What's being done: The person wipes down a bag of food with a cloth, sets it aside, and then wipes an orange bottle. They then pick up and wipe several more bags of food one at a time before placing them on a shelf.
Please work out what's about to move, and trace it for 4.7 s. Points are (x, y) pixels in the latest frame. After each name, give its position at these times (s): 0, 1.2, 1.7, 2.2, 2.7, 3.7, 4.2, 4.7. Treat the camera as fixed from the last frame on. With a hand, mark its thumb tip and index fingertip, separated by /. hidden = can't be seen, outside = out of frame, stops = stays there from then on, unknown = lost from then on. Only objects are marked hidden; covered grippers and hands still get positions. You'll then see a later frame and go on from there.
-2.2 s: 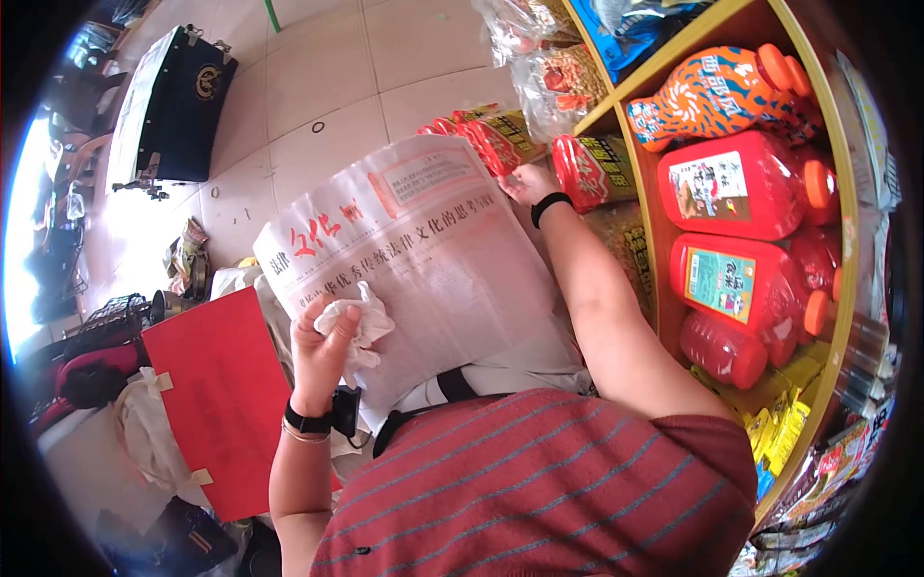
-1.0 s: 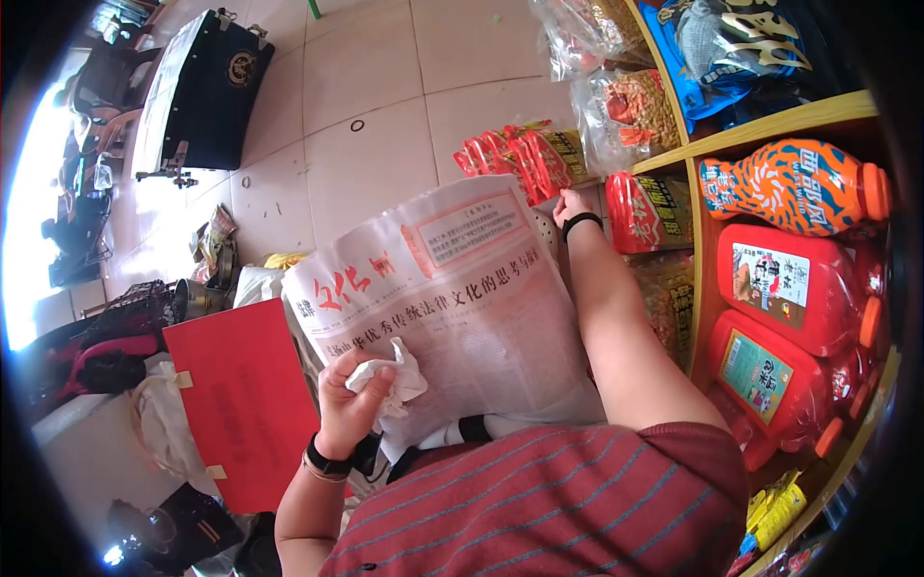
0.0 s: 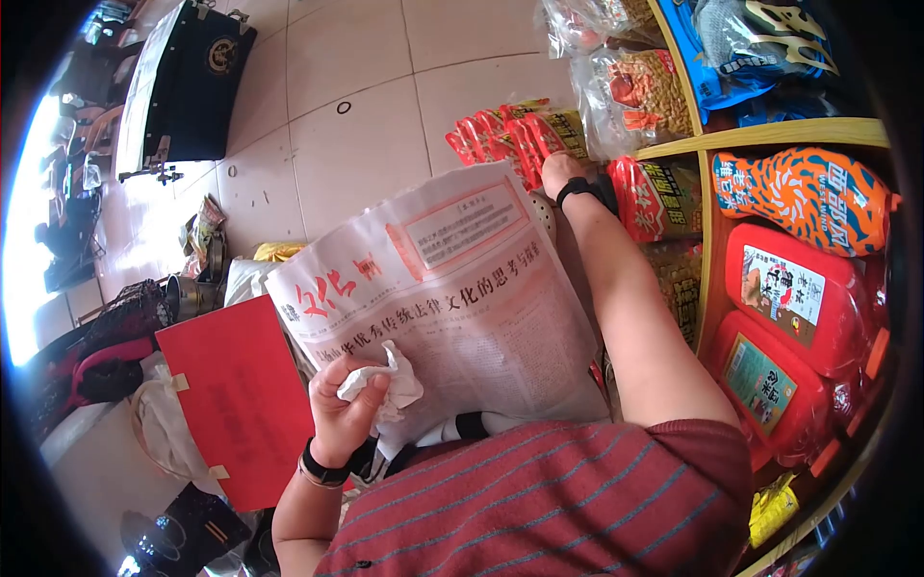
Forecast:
red and yellow food bag: (556, 141) (381, 374) (394, 340) (382, 329) (398, 334) (399, 311) (422, 328) (407, 319)
crumpled white cloth: (387, 384) (308, 398) (272, 325) (372, 374) (374, 355) (445, 377) (405, 312) (403, 367)
left hand: (381, 374)/(382, 376) (275, 370)/(294, 368) (306, 354)/(271, 319) (398, 419)/(379, 381) (388, 398)/(389, 355) (435, 413)/(463, 378) (413, 346)/(407, 289) (417, 400)/(410, 368)
right hand: (547, 165)/(563, 156) (390, 426)/(373, 409) (436, 342)/(396, 302) (438, 339)/(435, 279) (445, 344)/(466, 279) (500, 327)/(492, 285) stops

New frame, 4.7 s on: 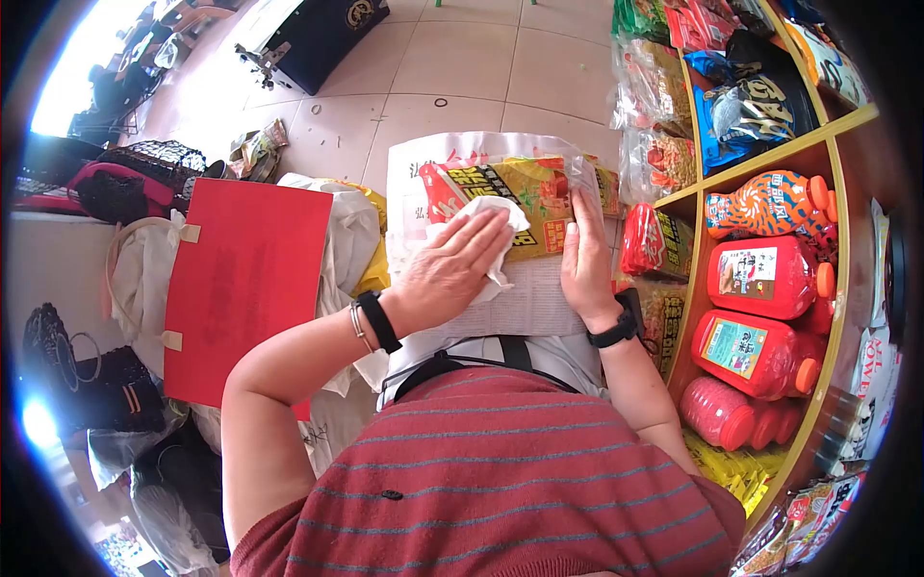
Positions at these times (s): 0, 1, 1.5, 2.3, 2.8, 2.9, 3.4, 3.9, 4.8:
red and yellow food bag: (508, 202) (475, 190) (512, 202) (508, 208) (493, 214) (495, 215) (482, 226) (485, 222) (468, 217)
crumpled white cloth: (494, 231) (405, 210) (387, 173) (499, 184) (523, 172) (515, 154) (464, 216) (471, 171) (514, 279)
left hand: (481, 276)/(506, 226) (408, 225)/(410, 200) (394, 204)/(392, 167) (489, 234)/(508, 174) (508, 210)/(535, 157) (500, 188)/(519, 136) (464, 264)/(464, 204) (474, 211)/(473, 148) (488, 319)/(518, 268)
right hand: (572, 225)/(577, 190) (541, 216)/(527, 179) (553, 203)/(540, 189) (552, 213)/(551, 196) (546, 216)/(544, 192) (547, 212)/(547, 190) (534, 221)/(532, 196) (542, 215)/(536, 192) (538, 218)/(531, 197)

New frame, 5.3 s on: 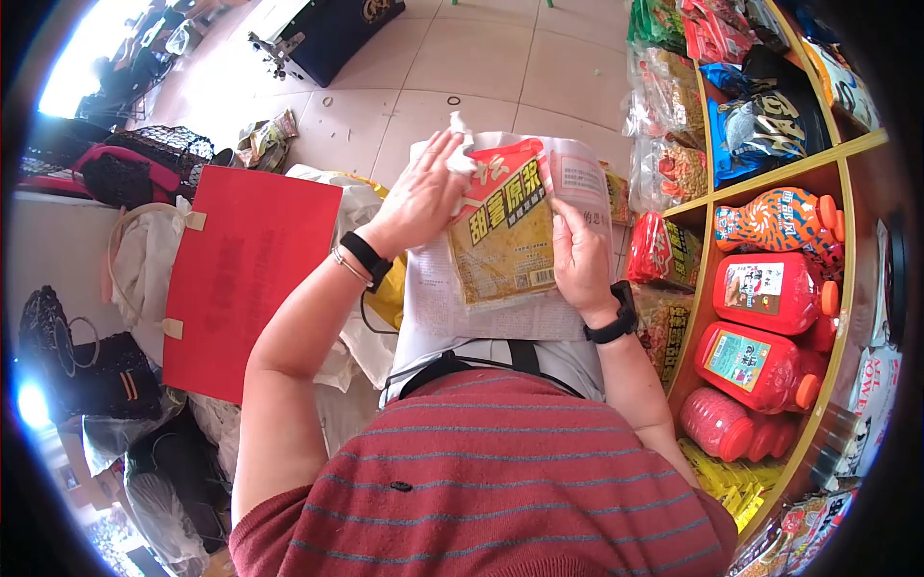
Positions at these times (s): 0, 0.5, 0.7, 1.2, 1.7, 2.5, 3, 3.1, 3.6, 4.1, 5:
red and yellow food bag: (500, 225) (496, 232) (485, 231) (485, 236) (476, 242) (433, 256) (433, 256) (433, 256) (433, 256) (452, 252) (467, 260)
crumpled white cloth: (459, 151) (466, 204) (472, 231) (423, 198) (395, 263) (379, 257) (403, 185) (409, 185) (533, 207) (471, 187) (530, 167)
left hand: (461, 181)/(462, 145) (461, 252)/(464, 191) (476, 287)/(505, 236) (420, 221)/(425, 180) (393, 250)/(407, 243) (347, 213)/(366, 193) (376, 205)/(383, 179) (386, 207)/(396, 180) (479, 292)/(483, 226) (467, 274)/(401, 198) (476, 280)/(434, 211)
right hand: (557, 218)/(552, 198) (553, 223)/(547, 204) (553, 223)/(546, 205) (552, 223)/(546, 206) (548, 225)/(544, 207) (422, 294)/(425, 232) (504, 226)/(507, 212) (508, 224)/(514, 208) (548, 206)/(557, 196) (476, 240)/(451, 197) (520, 210)/(513, 178)

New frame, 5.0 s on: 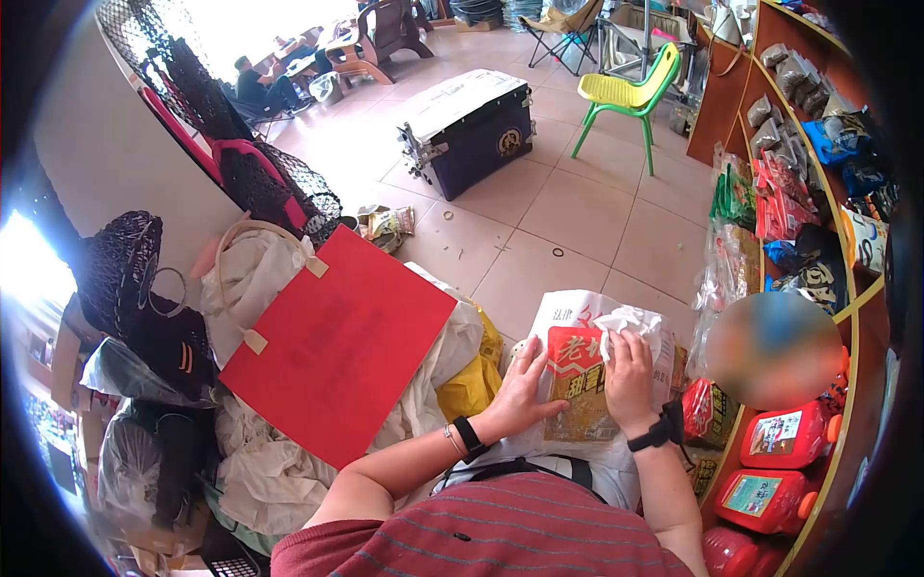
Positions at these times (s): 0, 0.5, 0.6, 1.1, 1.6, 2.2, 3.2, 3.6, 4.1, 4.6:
crumpled white cloth: (627, 327) (586, 334) (605, 331) (581, 338) (603, 375) (594, 373) (593, 329) (579, 340) (557, 423) (583, 429)
right hand: (611, 359)/(613, 334) (574, 362)/(571, 336) (592, 363)/(593, 338) (567, 377)/(562, 344) (601, 407)/(593, 383) (572, 425)/(577, 381) (574, 369)/(578, 332) (561, 383)/(564, 343) (563, 459)/(538, 441) (586, 457)/(572, 449)

